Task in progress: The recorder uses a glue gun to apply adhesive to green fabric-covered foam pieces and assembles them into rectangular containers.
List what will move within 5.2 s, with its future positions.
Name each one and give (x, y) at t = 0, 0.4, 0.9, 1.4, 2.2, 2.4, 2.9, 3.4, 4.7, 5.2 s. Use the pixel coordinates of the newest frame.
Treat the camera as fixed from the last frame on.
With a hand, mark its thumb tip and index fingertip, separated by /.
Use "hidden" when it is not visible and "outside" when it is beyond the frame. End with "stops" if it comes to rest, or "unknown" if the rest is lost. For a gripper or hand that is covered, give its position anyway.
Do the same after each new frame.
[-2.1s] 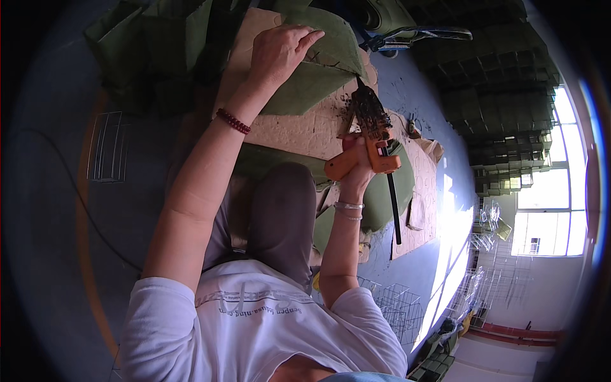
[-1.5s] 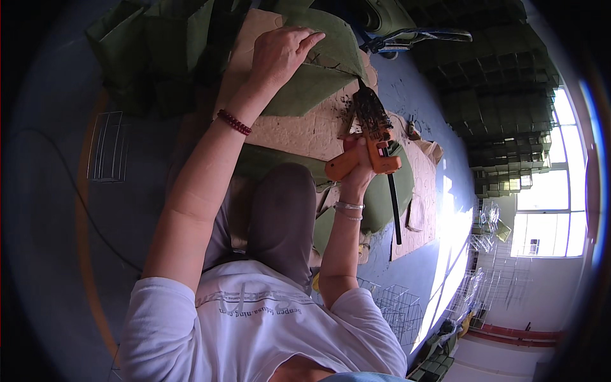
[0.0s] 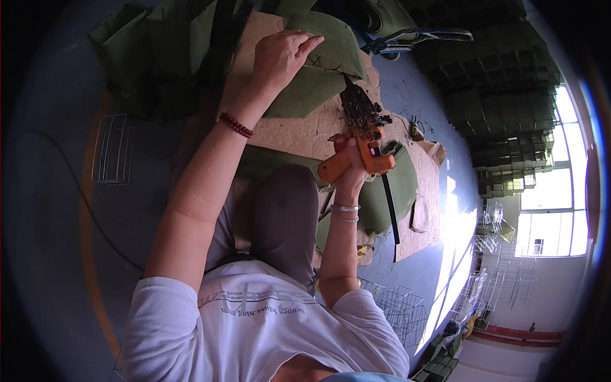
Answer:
orange hot glue gun: (364, 133) (357, 133) (361, 134) (354, 132) (348, 130) (345, 129) (343, 129) (340, 129) (349, 134) (345, 132)
right hand: (350, 141)/(352, 132) (343, 140)/(343, 131) (347, 142)/(348, 133) (340, 141)/(340, 133) (329, 141)/(323, 143) (325, 140)/(321, 140) (323, 140)/(319, 139) (315, 142)/(318, 135) (328, 141)/(323, 144) (325, 142)/(324, 138)

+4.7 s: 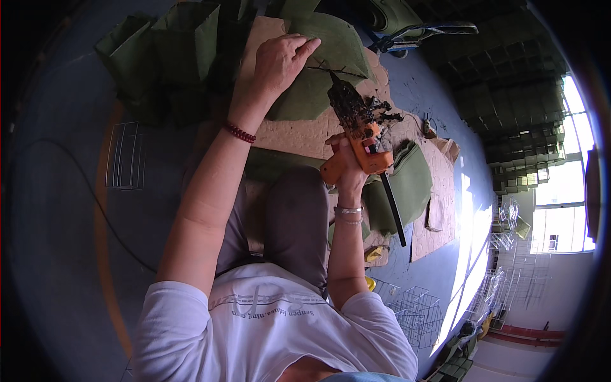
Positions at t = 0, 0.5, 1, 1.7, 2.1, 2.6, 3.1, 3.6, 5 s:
orange hot glue gun: (360, 134) (356, 132) (350, 130) (360, 133) (370, 136) (388, 159) (387, 151) (366, 99) (389, 100)
green fabric-covered box: (317, 69) (321, 64) (324, 64) (319, 68) (321, 68) (328, 68) (329, 65) (332, 55) (326, 51)
left hand: (318, 43)/(303, 49) (324, 40)/(307, 47) (325, 40)/(310, 45) (317, 41)/(307, 45) (319, 42)/(307, 46) (313, 56)/(312, 50) (292, 66)/(305, 59) (322, 79)/(335, 74) (319, 84)/(333, 79)
right hand: (339, 141)/(335, 145) (336, 142)/(335, 138) (328, 142)/(331, 136) (341, 143)/(339, 142) (352, 143)/(349, 143) (381, 162)/(379, 154) (393, 160)/(383, 142) (377, 103)/(366, 87) (399, 101)/(379, 93)

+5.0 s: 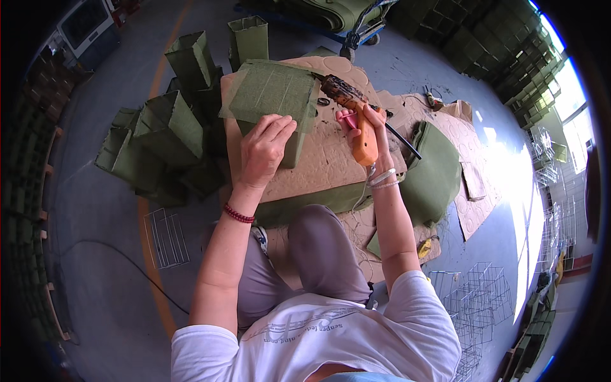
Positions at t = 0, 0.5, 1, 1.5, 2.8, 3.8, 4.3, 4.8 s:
orange hot glue gun: (359, 109) (357, 132) (358, 152) (360, 166) (335, 168) (338, 167) (346, 165) (353, 164)
green fabric-covered box: (273, 101) (272, 103) (273, 105) (275, 110) (288, 112) stops
left hand: (283, 133)/(292, 123) (282, 131)/(290, 122) (284, 130)/(289, 122) (252, 118)/(252, 99) (263, 123)/(266, 115) (266, 115)/(266, 108) stops
right hand: (369, 105)/(347, 108) (364, 134)/(349, 142) (364, 154)/(349, 161) (370, 169)/(355, 176) (320, 190)/(318, 181) (323, 188)/(320, 183) (332, 183)/(329, 177) (339, 177)/(334, 172)

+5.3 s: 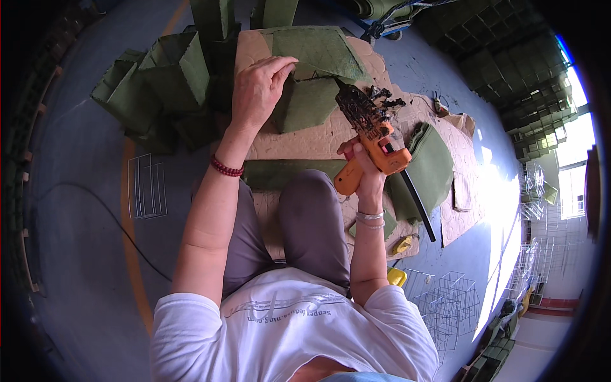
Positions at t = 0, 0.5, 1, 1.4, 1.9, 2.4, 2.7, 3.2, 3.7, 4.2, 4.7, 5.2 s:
orange hot glue gun: (374, 135) (383, 135) (392, 131) (395, 129) (393, 133) (391, 133) (387, 134) (387, 133) (389, 133) (393, 133) (391, 134) (381, 133)
green fabric-covered box: (311, 74) (309, 75) (305, 86) stops
right hand: (356, 144)/(353, 137) (364, 142)/(364, 135) (376, 138)/(377, 126) (378, 135)/(382, 125) (378, 138)/(378, 128) (373, 139)/(375, 128) (370, 139)/(372, 130) (370, 138)/(369, 133) (372, 138)/(371, 130) (376, 137)/(376, 129) (374, 139)/(374, 131) (364, 142)/(366, 131)

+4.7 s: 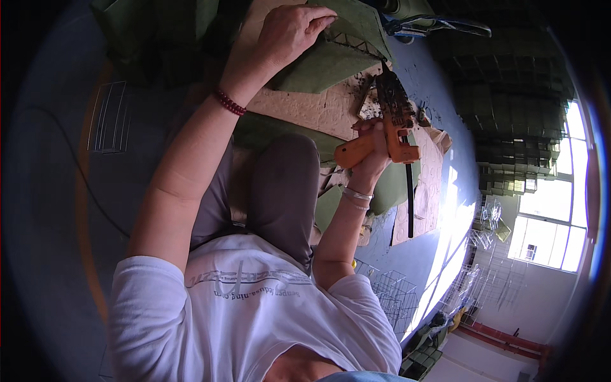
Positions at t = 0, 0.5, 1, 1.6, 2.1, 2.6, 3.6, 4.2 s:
orange hot glue gun: (395, 125) (388, 121) (382, 119) (374, 117) (367, 116) (369, 119) (392, 139) (400, 134)
green fabric-covered box: (331, 49) (334, 48) (334, 47) (333, 46) (329, 47) (330, 47) (338, 43) (347, 40)
left hand: (330, 17)/(327, 13) (335, 20)/(336, 13) (336, 21)/(336, 14) (336, 20)/(337, 11) (336, 21)/(336, 13) (334, 22)/(332, 15) (329, 23)/(328, 17) (318, 54)/(322, 41)
right hand: (378, 124)/(379, 117) (369, 123)/(373, 114) (359, 123)/(365, 112) (354, 120)/(357, 110) (346, 118)/(346, 110) (343, 122)/(345, 114) (382, 144)/(374, 132) (401, 140)/(388, 124)

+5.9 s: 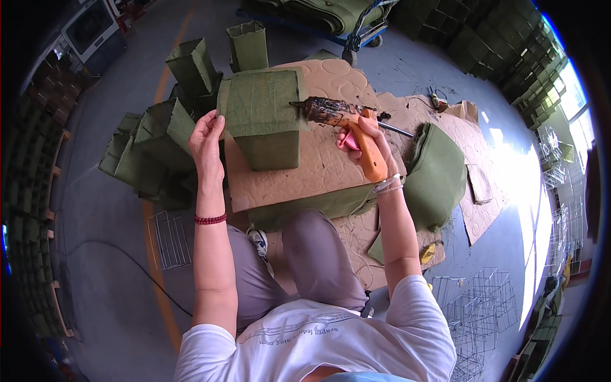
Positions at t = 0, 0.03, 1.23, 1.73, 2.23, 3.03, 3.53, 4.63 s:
orange hot glue gun: (355, 120) (356, 120) (385, 144) (384, 149) (365, 144) stops
left hand: (220, 116)/(218, 111) (220, 116)/(218, 111) (220, 119)/(219, 112) (223, 119)/(224, 111) (217, 117)/(219, 113) (231, 123)/(221, 116) (239, 131)/(223, 116) (264, 124)/(270, 131)
right hand: (365, 116)/(344, 128) (365, 117)/(344, 128) (377, 143)/(377, 140) (374, 144)/(363, 145) (352, 147)/(361, 158) (311, 112)/(306, 126) (298, 119)/(296, 126) (279, 120)/(276, 126)

